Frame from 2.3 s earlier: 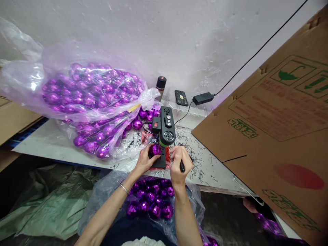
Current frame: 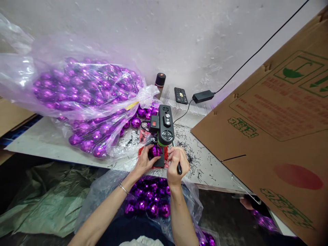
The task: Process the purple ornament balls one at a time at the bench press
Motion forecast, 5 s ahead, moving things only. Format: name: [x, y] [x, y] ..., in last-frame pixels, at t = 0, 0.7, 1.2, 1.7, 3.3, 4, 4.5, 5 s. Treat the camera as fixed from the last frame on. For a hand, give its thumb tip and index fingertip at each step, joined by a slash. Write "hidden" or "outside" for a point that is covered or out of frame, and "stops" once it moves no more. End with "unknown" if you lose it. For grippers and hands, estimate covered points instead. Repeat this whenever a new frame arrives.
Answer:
purple ornament ball: [156, 151] [156, 152] [156, 152] [153, 168] hidden hidden hidden hidden
black press lever handle: [178, 165] [172, 168] [169, 167] [180, 164] [180, 157] stops
open clear plastic bag of purple balls: [145, 202] [145, 202] [145, 202] [145, 202] hidden [144, 196] [147, 193] [147, 194]
left hand: [158, 156]/[153, 146] [158, 157]/[153, 147] [158, 156]/[153, 147] [155, 176]/[151, 161] unknown
right hand: [177, 152]/[168, 161] [172, 160]/[163, 163] [168, 162]/[161, 164] [178, 148]/[171, 160] unknown

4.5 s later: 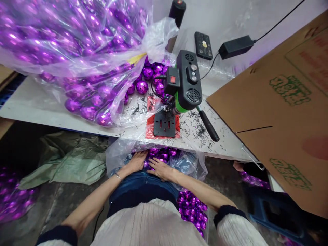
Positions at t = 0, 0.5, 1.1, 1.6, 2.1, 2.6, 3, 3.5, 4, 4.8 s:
purple ornament ball: [142, 87] [142, 87] [142, 87] [142, 87] [142, 87] [142, 87] [142, 87] [141, 88] [141, 90] [148, 117]
open clear plastic bag of purple balls: [155, 159] [155, 159] [153, 162] [152, 162] [151, 176] [148, 175] [149, 168] [150, 165] [152, 162] [151, 165]
left hand: [142, 161]/[149, 152] [138, 164]/[149, 160] [136, 176]/[141, 183] [137, 183]/[138, 167] [119, 218]/[130, 216] [117, 222]/[131, 213] [139, 162]/[146, 151] [144, 96]/[144, 83] [146, 89]/[143, 85] [145, 115]/[146, 112]
right hand: [158, 177]/[148, 171] [152, 161]/[148, 152] [156, 163]/[157, 152] [163, 175]/[164, 169] [200, 217]/[195, 222] [189, 226]/[183, 222] [149, 170]/[142, 157] unknown

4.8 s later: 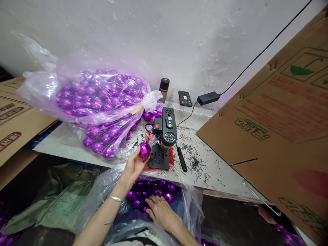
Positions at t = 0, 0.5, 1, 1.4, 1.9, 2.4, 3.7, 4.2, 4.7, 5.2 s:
purple ornament ball: [145, 150] [153, 149] [159, 154] [160, 153] [161, 153] [161, 154] [159, 162] hidden hidden hidden
purple ornament ball: hidden hidden hidden hidden hidden hidden hidden hidden [137, 126] [143, 147]
black press lever handle: [182, 159] [182, 159] [182, 159] [182, 159] [177, 167] [175, 168] [182, 165] [178, 168] [179, 168] [181, 166]
left hand: [142, 148]/[143, 146] [156, 152]/[150, 144] [161, 159]/[157, 147] [163, 159]/[160, 147] [164, 160]/[161, 147] [164, 160]/[161, 147] [163, 173]/[159, 155] [135, 127]/[134, 119] [141, 127]/[139, 123] [140, 146]/[143, 145]
right hand: [147, 210]/[144, 200] [147, 211]/[144, 202] [148, 209]/[146, 199] [173, 188]/[170, 178] [174, 161]/[170, 165] [174, 165]/[168, 167] [180, 152]/[174, 163] [177, 156]/[171, 166] [177, 156]/[171, 164] [178, 153]/[172, 163]

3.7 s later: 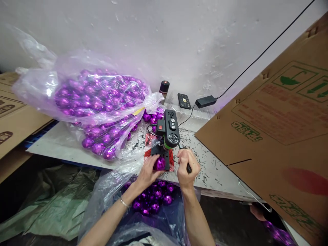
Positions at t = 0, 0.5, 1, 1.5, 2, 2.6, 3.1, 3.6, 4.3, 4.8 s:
purple ornament ball: hidden hidden [138, 127] [145, 148] [154, 151] [161, 153] [161, 155] [161, 155] [162, 155] [159, 180]
black press lever handle: [187, 165] [183, 167] [183, 168] [185, 166] [188, 160] [187, 165] [179, 169] [178, 169] [179, 169] [185, 167]
left hand: [164, 174]/[159, 156] [136, 128]/[134, 120] [142, 128]/[139, 124] [142, 147]/[145, 146] [159, 153]/[154, 146] [164, 159]/[160, 148] [163, 159]/[160, 148] [164, 160]/[160, 148] [164, 160]/[160, 148] [158, 174]/[155, 156]
right hand: [184, 153]/[178, 164] [180, 157]/[174, 166] [181, 156]/[174, 165] [182, 154]/[176, 163] [184, 148]/[180, 160] [182, 153]/[176, 162] [178, 163]/[170, 167] [177, 165]/[170, 168] [178, 161]/[172, 167] [182, 154]/[176, 165]

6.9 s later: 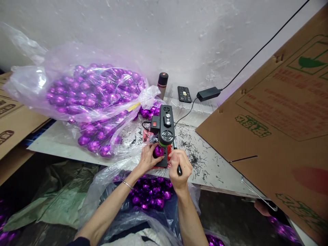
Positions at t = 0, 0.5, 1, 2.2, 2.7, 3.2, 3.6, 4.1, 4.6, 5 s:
purple ornament ball: [159, 151] [160, 152] [160, 152] [157, 163] hidden hidden hidden hidden hidden hidden
purple ornament ball: hidden hidden hidden hidden hidden [145, 123] [141, 142] [156, 149] [160, 151] [160, 152]
left hand: [162, 155]/[159, 144] [164, 156]/[160, 145] [164, 157]/[160, 145] [161, 172]/[156, 155] unknown
right hand: [175, 155]/[169, 163] [174, 160]/[166, 166] [174, 164]/[167, 167] [180, 150]/[173, 162] [177, 155]/[170, 165] [176, 156]/[169, 166] [178, 152]/[171, 164] [179, 149]/[172, 161] [176, 155]/[169, 163] [174, 162]/[166, 166]

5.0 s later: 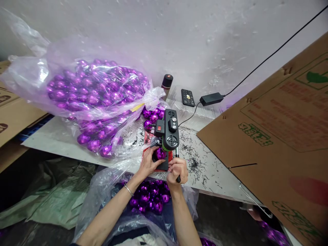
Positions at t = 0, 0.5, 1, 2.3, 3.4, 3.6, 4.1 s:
purple ornament ball: [148, 126] [148, 126] [148, 126] [146, 156] [162, 154] stops
black press lever handle: [178, 173] [177, 173] [182, 173] [187, 169] [186, 171] [185, 171] [177, 173]
left hand: [164, 159]/[158, 148] [164, 159]/[159, 148] [164, 158]/[158, 147] [146, 151]/[146, 145] [163, 158]/[159, 147] stops
right hand: [177, 167]/[169, 170] [177, 168]/[169, 171] [180, 162]/[172, 169] [184, 155]/[177, 168] [183, 158]/[175, 168] [182, 159]/[174, 169] [177, 167]/[169, 170]

